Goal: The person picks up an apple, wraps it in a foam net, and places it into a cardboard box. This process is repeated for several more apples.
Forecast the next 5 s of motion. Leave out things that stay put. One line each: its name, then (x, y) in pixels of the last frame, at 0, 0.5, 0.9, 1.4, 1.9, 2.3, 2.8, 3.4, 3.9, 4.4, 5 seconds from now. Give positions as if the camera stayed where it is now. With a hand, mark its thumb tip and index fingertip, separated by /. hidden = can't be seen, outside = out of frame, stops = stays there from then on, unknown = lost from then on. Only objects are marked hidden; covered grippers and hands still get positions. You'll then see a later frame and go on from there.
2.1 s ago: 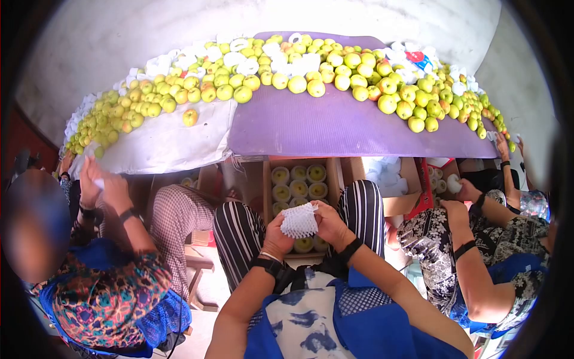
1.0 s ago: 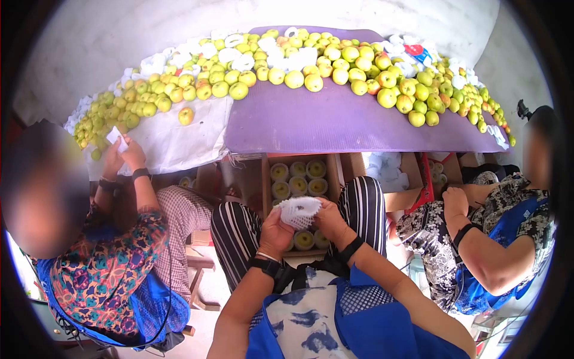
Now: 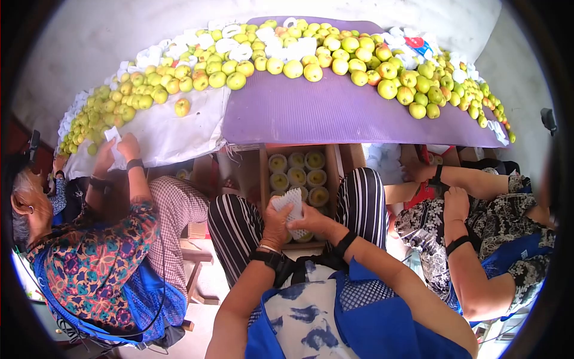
white foam net sleeve: (290, 206) (285, 211) (288, 222) (293, 215) (298, 207) (289, 214) (287, 208) (296, 205) (299, 200) (292, 200) (291, 205)
yellow-green apple: (387, 70) (387, 70) (387, 70) (387, 70) (387, 70) (387, 70) (387, 70) (387, 70) (388, 70) (355, 102) (291, 205)
left hand: (290, 204)/(287, 200) (281, 201)/(286, 194) (270, 199)/(275, 212) (295, 213)/(294, 232) (254, 199)/(264, 202) (282, 207)/(284, 206) (272, 203)/(277, 204) (282, 207)/(285, 207) (285, 196)/(289, 198) (277, 199)/(280, 199) (290, 211)/(288, 207)
right hand: (289, 226)/(286, 206) (292, 233)/(289, 231) (285, 232)/(291, 228) (287, 231)/(290, 228) (293, 214)/(294, 212) (296, 221)/(298, 218) (307, 209)/(316, 196) (385, 88)/(391, 70) (383, 75)/(385, 61) (373, 91)/(353, 93) (296, 215)/(291, 191)

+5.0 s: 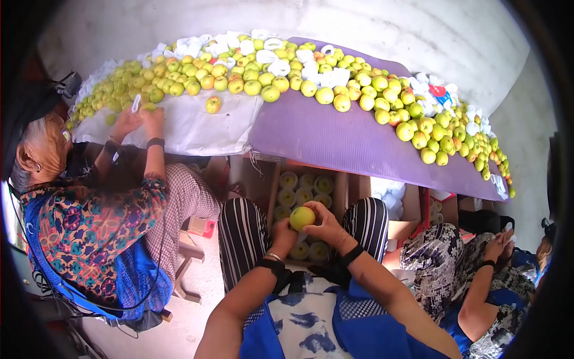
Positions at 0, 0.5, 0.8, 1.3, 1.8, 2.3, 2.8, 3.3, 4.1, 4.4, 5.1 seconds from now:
yellow-green apple: (302, 219) (317, 210) (325, 205) (316, 210) (308, 213) (310, 212) (310, 215) (305, 219) (305, 219) (299, 218) (296, 217)
left hand: (296, 226)/(296, 221) (290, 221)/(287, 222) (288, 221)/(284, 218) (289, 218)/(286, 219) (294, 219)/(291, 220) (297, 218)/(297, 221) (298, 221)/(297, 221) (304, 221)/(299, 218) (301, 220)/(298, 209) (297, 219)/(291, 209) (296, 214)/(296, 206)
right hand: (305, 228)/(305, 206) (316, 223)/(315, 203) (333, 207)/(323, 200) (324, 214)/(313, 204) (316, 214)/(303, 212) (313, 214)/(309, 208) (306, 224)/(315, 207) (308, 228)/(311, 205) (317, 212)/(316, 210) (314, 215)/(314, 210) (323, 205)/(323, 203)

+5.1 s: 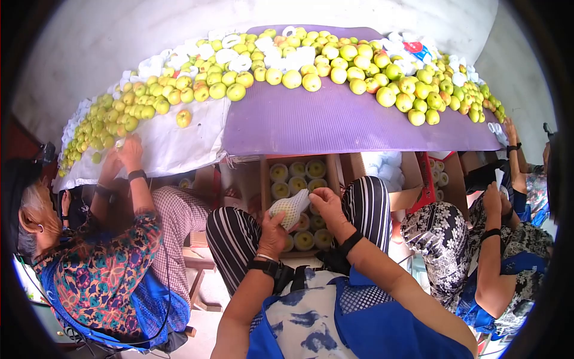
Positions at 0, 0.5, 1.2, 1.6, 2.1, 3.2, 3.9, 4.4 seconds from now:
white foam net sleeve: (289, 210) (293, 212) (293, 212) (290, 208) (286, 206) (294, 215) (285, 216) (285, 230)
yellow-green apple: (285, 214) (290, 215) (290, 216) (288, 213) (286, 208) (293, 215) (285, 215) (288, 230)
left hand: (284, 212)/(283, 203) (286, 214)/(285, 204) (297, 217)/(292, 208) (285, 212)/(285, 205) (271, 207)/(283, 199) (272, 206)/(289, 201) (265, 208)/(286, 200) (275, 214)/(289, 215)
right hand: (310, 196)/(312, 193) (304, 203)/(302, 201) (301, 210)/(299, 201) (295, 219)/(289, 211) (291, 228)/(289, 223) (310, 196)/(304, 202) (302, 206)/(304, 203) (287, 245)/(284, 214)

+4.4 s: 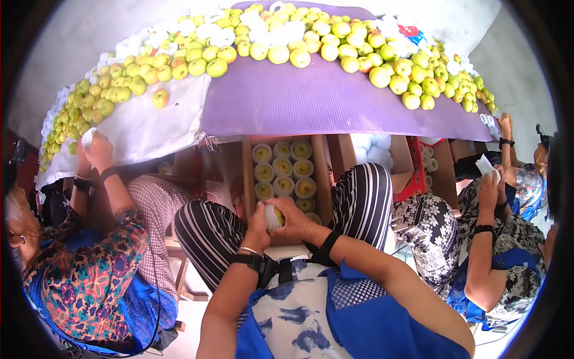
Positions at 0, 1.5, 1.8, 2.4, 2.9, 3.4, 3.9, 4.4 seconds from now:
white foam net sleeve: (272, 217) (302, 205) (300, 207) (302, 204) stops
yellow-green apple: (274, 217) (301, 203) (299, 204) (303, 202) stops
left hand: (260, 200)/(275, 200) (318, 232)/(314, 228) (315, 233)/(313, 229) (312, 237)/(307, 222) (312, 239)/(310, 226) (311, 230)/(312, 226) (292, 206)/(291, 208) (262, 189)/(266, 199)
right hand: (274, 234)/(270, 200) (297, 202)/(297, 202) (301, 212)/(291, 202) (300, 213)/(302, 196) (301, 214)/(302, 193) (304, 210)/(302, 195) (308, 185)/(309, 184) (364, 180)/(359, 184)

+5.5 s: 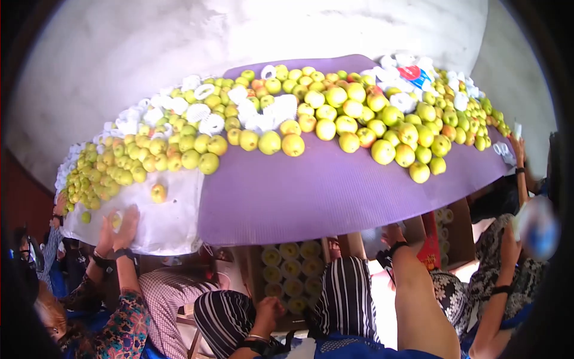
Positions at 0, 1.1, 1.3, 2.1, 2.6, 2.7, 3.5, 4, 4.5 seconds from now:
white foam net sleeve: hidden (296, 289) (278, 301) (275, 304) (283, 301) (279, 303) (270, 315) hidden hidden
left hand: (275, 298)/(277, 300) (266, 300)/(271, 303) (264, 304)/(268, 303) (258, 299)/(270, 291) (274, 309)/(274, 295) (275, 315)/(269, 297) (270, 309)/(269, 305) (267, 314)/(269, 327) (262, 316)/(264, 327)
right hand: (384, 225)/(384, 225) (306, 292)/(311, 284) (284, 303)/(286, 293) (288, 305)/(280, 300) (300, 288)/(294, 288) (300, 289)/(295, 289) (271, 331)/(271, 326) (276, 316)/(280, 311) (270, 316)/(274, 309)

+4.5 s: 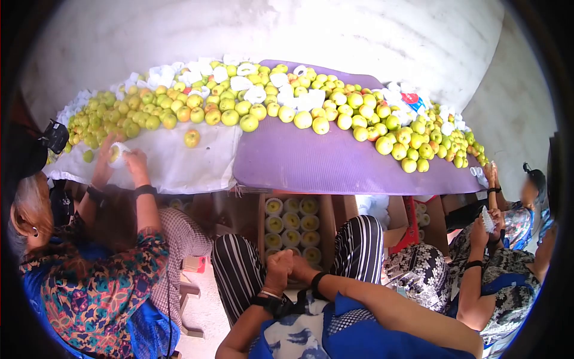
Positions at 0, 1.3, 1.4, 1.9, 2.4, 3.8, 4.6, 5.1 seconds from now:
yellow apple with orange blush: (320, 126) (320, 126) (320, 126) (320, 125) (328, 156) (301, 243) (302, 245) (294, 252)
left hand: (290, 251)/(288, 266) (282, 246)/(285, 245) (283, 245)/(285, 244) (286, 240)/(287, 239) (285, 243)/(284, 242) (289, 250)/(288, 250) (293, 250)/(290, 250) (297, 252)/(290, 245)
right hand: (280, 270)/(282, 265) (321, 177)/(327, 169) (322, 156)/(333, 148) (313, 126)/(326, 122) (328, 164)/(330, 148) (303, 246)/(298, 241) (300, 254)/(304, 235) (300, 261)/(295, 242)

